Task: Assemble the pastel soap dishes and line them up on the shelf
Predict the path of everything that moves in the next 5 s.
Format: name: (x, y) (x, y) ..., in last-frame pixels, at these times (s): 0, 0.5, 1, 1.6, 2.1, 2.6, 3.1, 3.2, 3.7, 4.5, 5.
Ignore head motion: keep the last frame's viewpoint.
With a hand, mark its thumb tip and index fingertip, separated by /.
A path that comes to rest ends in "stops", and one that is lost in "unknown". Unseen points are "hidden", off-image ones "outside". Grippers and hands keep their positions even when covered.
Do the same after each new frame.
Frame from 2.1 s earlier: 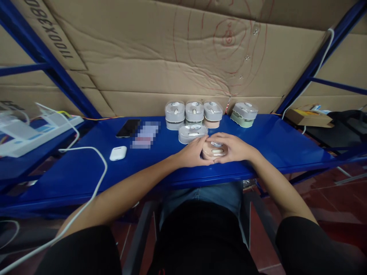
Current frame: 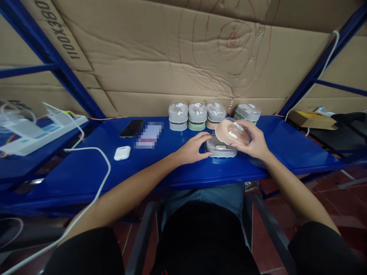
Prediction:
peach soap dish: (232, 134) (224, 139) (225, 139) (240, 139) (277, 131) (281, 120) (271, 114) (270, 113) (262, 112) (254, 112) (256, 112)
clear soap dish lid: (233, 131) (224, 134) (225, 135) (241, 134) (278, 127) (281, 117) (272, 110) (270, 110) (262, 109) (255, 109) (255, 108)
gray lidded soap dish: (221, 148) (222, 151) (223, 151) (235, 150) (268, 141) (273, 128) (266, 123) (264, 122) (258, 123) (252, 124) (253, 124)
gray lidded soap dish: (248, 112) (248, 112) (248, 112) (248, 112) (248, 112) (248, 112) (248, 112) (248, 112) (243, 113) (238, 113) (239, 113)
green soap dish: (250, 121) (250, 121) (250, 121) (250, 121) (250, 121) (250, 121) (250, 121) (250, 121) (241, 123) (237, 124) (241, 124)
left hand: (211, 153)/(214, 138) (213, 154)/(211, 130) (213, 153)/(211, 131) (212, 153)/(211, 133) (212, 155)/(212, 135) (212, 156)/(213, 137) (212, 156)/(213, 138) stops
right hand: (230, 145)/(235, 123) (224, 151)/(223, 125) (229, 155)/(232, 124) (241, 155)/(250, 128) (270, 145)/(288, 126) (271, 131)/(292, 117) (263, 123)/(282, 110) (262, 123)/(280, 110) (253, 121)/(269, 108) (247, 122)/(266, 106) (229, 123)/(239, 103)

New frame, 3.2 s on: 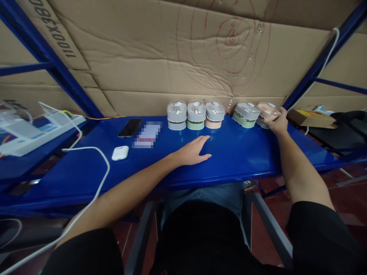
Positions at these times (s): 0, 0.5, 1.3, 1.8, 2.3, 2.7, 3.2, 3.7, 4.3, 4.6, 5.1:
peach soap dish: (268, 112) (260, 111) (253, 111) stops
clear soap dish lid: (269, 108) (260, 108) (253, 108) stops
gray lidded soap dish: (263, 121) (257, 122) (251, 123) stops
gray lidded soap dish: (247, 111) (242, 112) (237, 112) stops
green soap dish: (244, 121) (240, 122) (235, 123) (239, 123) stops
gray slotted soap dish tray: (215, 112) (215, 112) (215, 112) (215, 112) (213, 112) (215, 113) (220, 108) (198, 126) (202, 134) (205, 141) (208, 145)
clear soap dish lid: (215, 107) (215, 107) (215, 107) (215, 107) (213, 107) (215, 108) (221, 104) (198, 121) (202, 131) (205, 137) (218, 127)
left hand: (211, 156)/(212, 138) (211, 155)/(211, 138) (210, 156)/(211, 140) (211, 155)/(212, 140) (211, 155)/(212, 142) (211, 155)/(212, 142) (208, 148)/(207, 132) (198, 130)/(185, 111) (204, 142)/(195, 123) (206, 152)/(201, 127) (206, 156)/(203, 129)
right hand: (260, 122)/(279, 109) (251, 120)/(268, 107) (246, 121)/(264, 105) (228, 122)/(237, 102) (214, 127)/(210, 108) (218, 123)/(211, 108) (222, 120)/(221, 100) (205, 135)/(200, 123) (202, 146)/(198, 126) (204, 149)/(198, 128) (214, 139)/(210, 125)

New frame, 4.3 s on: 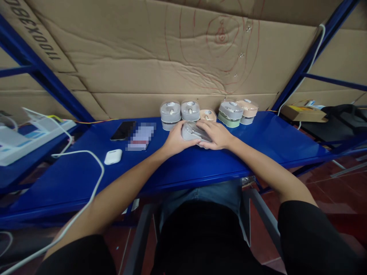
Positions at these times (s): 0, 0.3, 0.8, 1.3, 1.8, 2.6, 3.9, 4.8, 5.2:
gray slotted soap dish tray: (196, 134) (200, 140) (203, 144) (203, 144) (202, 139) (197, 136) (191, 135) (206, 143) (207, 149)
clear soap dish lid: (196, 131) (199, 137) (212, 126) (219, 128) (219, 128) (218, 128) (216, 132) stops
left hand: (199, 141)/(190, 123) (201, 151)/(196, 127) (202, 156)/(198, 129) (202, 154)/(204, 145) (201, 145)/(199, 143) (196, 135)/(193, 139) (193, 142)/(186, 140) (202, 155)/(199, 146) (203, 162)/(203, 148)
right hand: (197, 145)/(192, 126) (199, 149)/(193, 127) (209, 138)/(205, 124) (213, 134)/(213, 127) (213, 132)/(213, 126) (213, 135)/(213, 125) (215, 143)/(211, 128) stops

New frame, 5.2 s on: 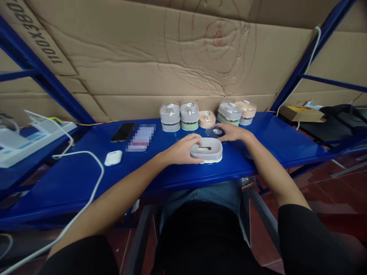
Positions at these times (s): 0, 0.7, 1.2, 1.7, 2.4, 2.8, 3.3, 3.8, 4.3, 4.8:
gray slotted soap dish tray: (206, 149) (205, 149) (203, 144) (203, 143) (202, 143) (203, 144) (200, 142) (195, 140) (190, 136) (185, 136)
clear soap dish lid: (216, 132) (216, 132) (215, 125) (202, 139) (201, 139) (203, 140) (200, 138) (195, 136) (190, 132) (185, 132)
peach slotted soap dish tray: (207, 119) (207, 119) (207, 119) (207, 119) (207, 119) (207, 119) (206, 120) (212, 129) (215, 140) (216, 148)
clear soap dish lid: (207, 115) (207, 115) (207, 115) (207, 115) (207, 115) (207, 115) (206, 116) (212, 125) (214, 136) (215, 142)
left hand: (202, 162)/(202, 149) (199, 162)/(206, 148) (200, 156)/(197, 129) (201, 155)/(196, 129) (202, 154)/(200, 131) (200, 156)/(196, 129) (198, 151)/(200, 135) (196, 146)/(198, 135) (190, 142)/(193, 132) (203, 151)/(205, 134)
right hand: (214, 142)/(210, 129) (214, 142)/(210, 129) (210, 137)/(206, 120) (201, 152)/(193, 134) (200, 155)/(192, 133) (211, 124)/(210, 121) (208, 131)/(204, 117) (207, 125)/(210, 123) (205, 129)/(210, 127) (211, 152)/(200, 132)

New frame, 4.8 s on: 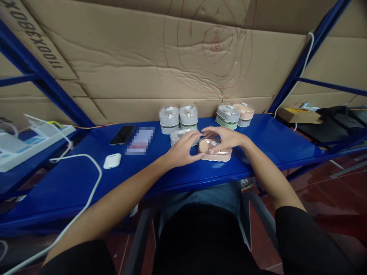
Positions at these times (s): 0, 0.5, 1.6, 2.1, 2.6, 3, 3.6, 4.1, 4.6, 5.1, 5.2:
peach slotted soap dish tray: (216, 150) (213, 150) (213, 152) (213, 150) (195, 130) (193, 133) (213, 152) stops
clear soap dish lid: (214, 144) (211, 145) (223, 134) (223, 133) (225, 134) (224, 135) (223, 134) (218, 127) (216, 127) (213, 136) (212, 138)
left hand: (202, 153)/(204, 136) (206, 162)/(205, 132) (206, 164)/(216, 153) (205, 162)/(212, 153) (197, 143)/(199, 133) (196, 144)/(197, 134) (207, 163)/(212, 152) (205, 163)/(211, 143) (203, 164)/(209, 140) (207, 165)/(205, 133) (207, 164)/(201, 130)
right hand: (210, 154)/(200, 134) (214, 159)/(198, 139) (219, 140)/(221, 134) (219, 140)/(221, 133) (218, 141)/(220, 133) (218, 141)/(222, 134) (219, 142)/(219, 130) (214, 136)/(213, 120) (213, 137)/(209, 120) (213, 149)/(201, 131) (214, 152)/(200, 133)

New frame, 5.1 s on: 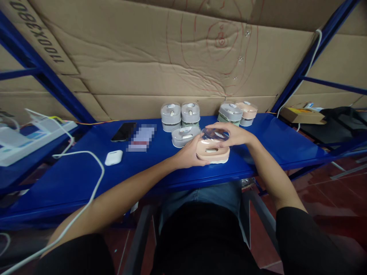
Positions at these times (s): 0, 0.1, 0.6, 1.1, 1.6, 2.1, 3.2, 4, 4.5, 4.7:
gray slotted soap dish tray: (185, 137) (185, 137) (185, 137) (185, 137) (189, 135) (213, 153) (209, 129) (209, 123) (218, 124) (218, 124)
peach slotted soap dish tray: (213, 151) (213, 151) (212, 151) (212, 150) (222, 149) (213, 139) (211, 117) (212, 114) (215, 113) (215, 113)
clear soap dish lid: (215, 135) (214, 137) (211, 146) (212, 147) (222, 146) (213, 134) (212, 113) (212, 109) (215, 108) (215, 108)
left hand: (208, 163)/(206, 132) (208, 163)/(203, 129) (210, 164)/(199, 128) (210, 165)/(205, 132) (187, 133)/(177, 128) (206, 153)/(201, 132) (205, 152)/(203, 135) (204, 153)/(204, 136) (203, 152)/(204, 141) (199, 144)/(196, 150)
right hand: (215, 148)/(203, 129) (215, 151)/(202, 131) (210, 160)/(196, 143) (209, 161)/(200, 141) (223, 164)/(216, 139) (211, 149)/(214, 126) (209, 127)/(218, 112) (208, 121)/(218, 107) (192, 123)/(193, 105) (190, 130)/(185, 107)

